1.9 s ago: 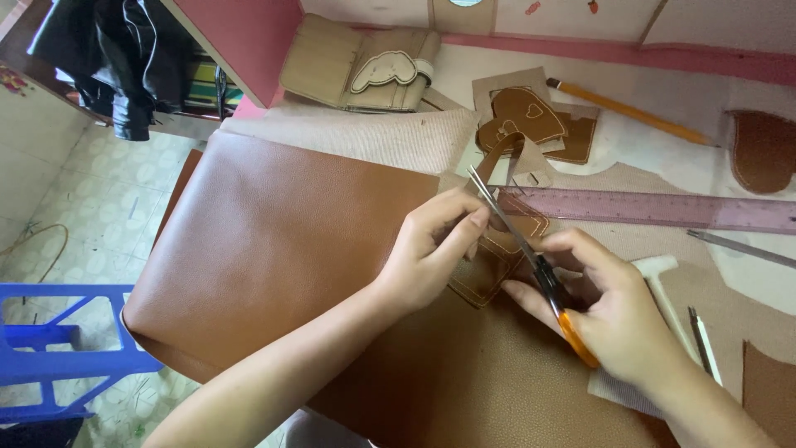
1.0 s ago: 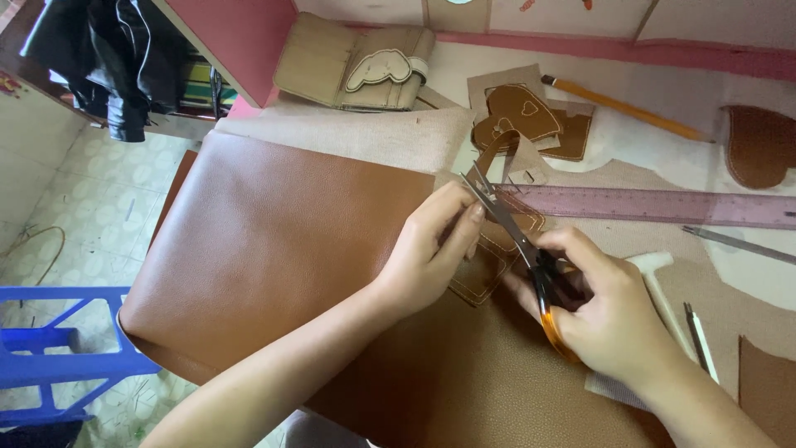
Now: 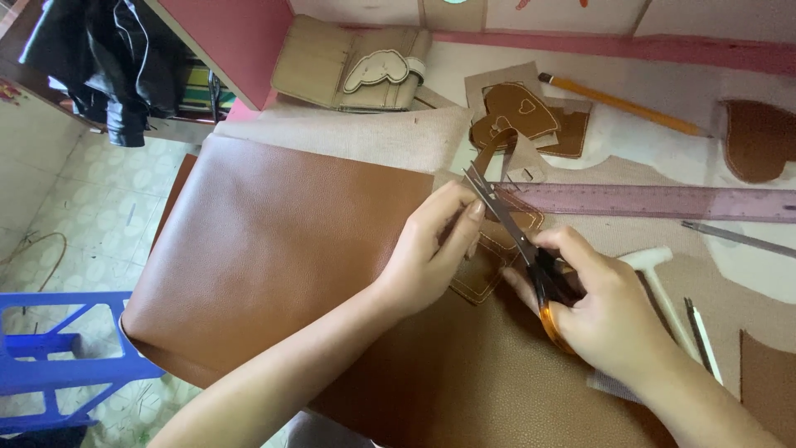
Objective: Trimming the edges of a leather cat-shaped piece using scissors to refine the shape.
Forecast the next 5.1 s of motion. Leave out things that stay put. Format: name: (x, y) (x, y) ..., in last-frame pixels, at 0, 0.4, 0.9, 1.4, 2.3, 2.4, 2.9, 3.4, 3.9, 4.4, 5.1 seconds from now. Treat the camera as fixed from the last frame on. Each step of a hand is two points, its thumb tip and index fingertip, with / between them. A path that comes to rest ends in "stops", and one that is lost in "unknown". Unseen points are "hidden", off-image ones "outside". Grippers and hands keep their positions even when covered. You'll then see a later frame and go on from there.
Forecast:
tiny beige leather cutout: (489, 194) (489, 191) (488, 192) (487, 194) (490, 195) (489, 193) (487, 192) (486, 195) (495, 208) stops
left hand: (478, 206)/(472, 234) (476, 206)/(470, 236) (474, 207)/(470, 237) (476, 209)/(485, 226) (480, 213)/(476, 234) (483, 215)/(480, 237) (482, 216)/(479, 239) (479, 215)/(490, 229) (493, 225)/(496, 236) (495, 232)/(498, 242) (484, 223)/(498, 235)
right hand: (507, 286)/(527, 263) (501, 288)/(524, 267) (504, 295)/(527, 268) (509, 296)/(523, 269) (500, 297)/(532, 281) (501, 295)/(532, 278) (500, 294)/(528, 277) (517, 304)/(537, 274) (510, 304)/(530, 267) (511, 305)/(530, 266) (513, 307)/(538, 271)

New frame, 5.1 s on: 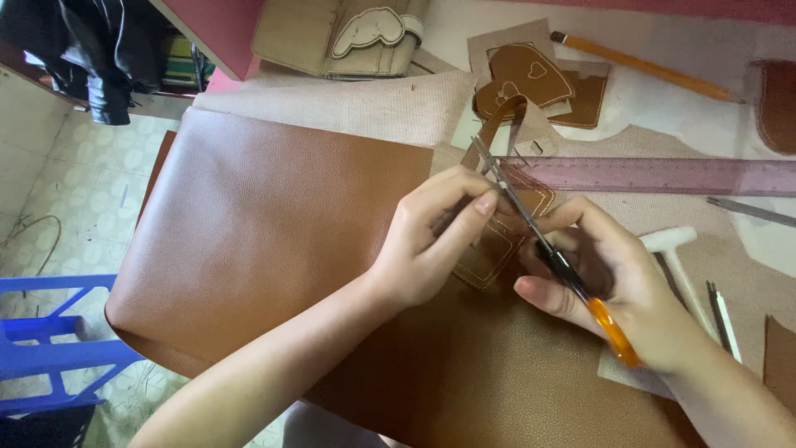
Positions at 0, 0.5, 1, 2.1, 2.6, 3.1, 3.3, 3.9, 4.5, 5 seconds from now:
left hand: (490, 199)/(505, 212) (485, 203)/(476, 224) (484, 201)/(474, 228) (485, 200)/(481, 213) (484, 203)/(480, 220) (475, 194)/(474, 214) (472, 192)/(469, 214) (475, 192)/(466, 213) (480, 191)/(476, 211) (484, 193)/(488, 205)
right hand: (519, 289)/(547, 250) (501, 286)/(534, 243) (504, 283)/(532, 241) (505, 288)/(526, 247) (504, 278)/(533, 255) (511, 273)/(525, 234) (510, 270)/(521, 231) (506, 275)/(525, 238) stops

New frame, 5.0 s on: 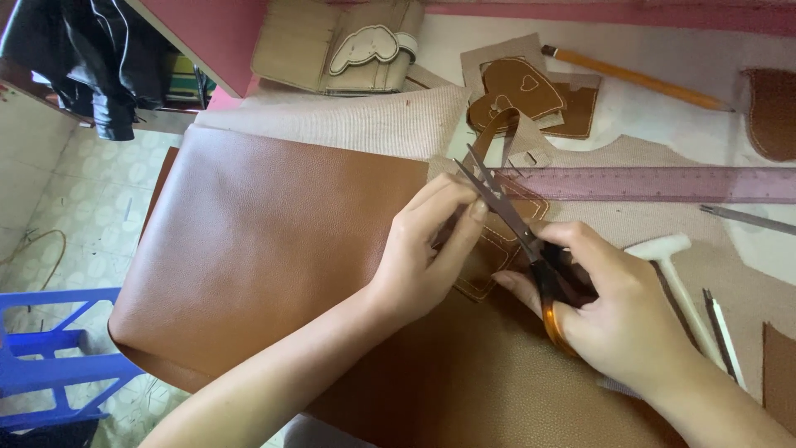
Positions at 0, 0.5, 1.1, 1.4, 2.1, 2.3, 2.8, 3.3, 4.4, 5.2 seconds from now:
tiny beige leather cutout: (490, 190) (498, 200) (502, 205) (502, 208) (502, 205) (501, 205) (502, 212) (501, 206) (497, 201) (495, 202)
left hand: (480, 205)/(484, 216) (487, 212)/(486, 226) (491, 217)/(490, 227) (491, 216)/(493, 229) (489, 215)/(491, 228) (490, 216)/(491, 228) (490, 219)/(494, 232) (489, 218)/(494, 228) (484, 213)/(480, 228) (489, 212)/(491, 228)
right hand: (502, 287)/(520, 248) (500, 293)/(530, 256) (504, 302)/(528, 260) (513, 296)/(527, 255) (506, 300)/(532, 262) (507, 301)/(530, 258) (507, 301)/(535, 258) (495, 296)/(524, 252) (499, 293)/(525, 259) (517, 296)/(536, 262)

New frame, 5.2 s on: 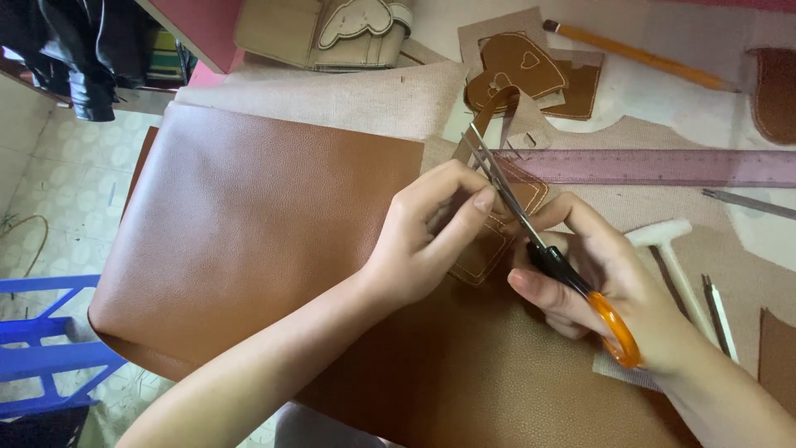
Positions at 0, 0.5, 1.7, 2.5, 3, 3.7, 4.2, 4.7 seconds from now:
orange and black handled scissors: (537, 244) (537, 245) (526, 239) (527, 237) (526, 238) (527, 242) (578, 208) (610, 195)
tiny beige leather cutout: (493, 184) (494, 186) (492, 198) (492, 198) (492, 197) (493, 195) (503, 198) (523, 224)
left hand: (486, 195)/(488, 212) (486, 197)/(485, 217) (475, 207)/(460, 231) (477, 207)/(467, 228) (477, 205)/(464, 230) (477, 205)/(470, 230) (478, 205)/(494, 227) (501, 230)/(510, 245)
right hand: (513, 282)/(533, 247) (508, 282)/(534, 248) (496, 284)/(528, 248) (500, 282)/(525, 247) (497, 281)/(528, 250) (498, 281)/(526, 251) (538, 244)/(557, 194) (546, 238)/(597, 183)

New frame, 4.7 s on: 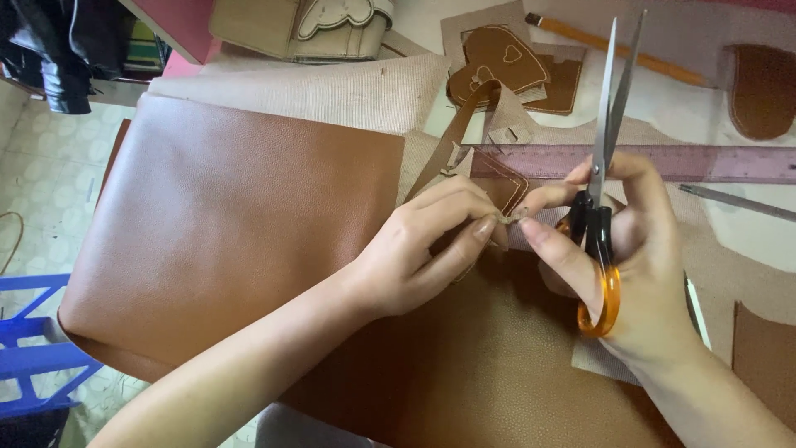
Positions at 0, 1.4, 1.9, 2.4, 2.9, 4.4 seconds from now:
orange and black handled scissors: (596, 189) (589, 197) (594, 190) (588, 190) (585, 189) (502, 218)
tiny beige leather cutout: (510, 218) (510, 214) (513, 219) (510, 212) (512, 233) (482, 231)
left hand: (488, 224)/(497, 239) (493, 219)/(495, 218) (498, 224)/(495, 220) (492, 216)/(489, 216) (501, 229)/(497, 230) (452, 238)/(469, 236)
right hand: (533, 232)/(583, 177) (527, 230)/(576, 184) (531, 223)/(587, 180) (530, 218)/(575, 179) (527, 219)/(572, 179) (507, 276)/(518, 169)

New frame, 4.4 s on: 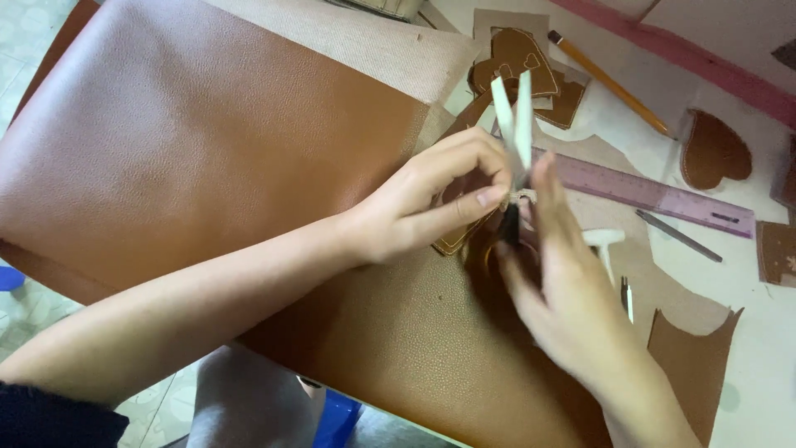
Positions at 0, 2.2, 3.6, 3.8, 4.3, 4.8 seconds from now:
orange and black handled scissors: (515, 197) (489, 223) stops
tiny beige leather cutout: (522, 195) hidden (409, 295) (405, 297) (402, 301) (396, 301)
brown leather cat-face piece: hidden outside (396, 287) (394, 287) stops
left hand: (499, 195)/(501, 200) (464, 117)/(461, 119) (393, 301)/(397, 240) (377, 323)/(395, 237) (374, 320)/(389, 249) (374, 321)/(389, 252)
right hand: (498, 253)/(543, 155) outside (451, 332)/(419, 306) (453, 331)/(422, 306) (463, 327)/(426, 311) (454, 317)/(443, 302)

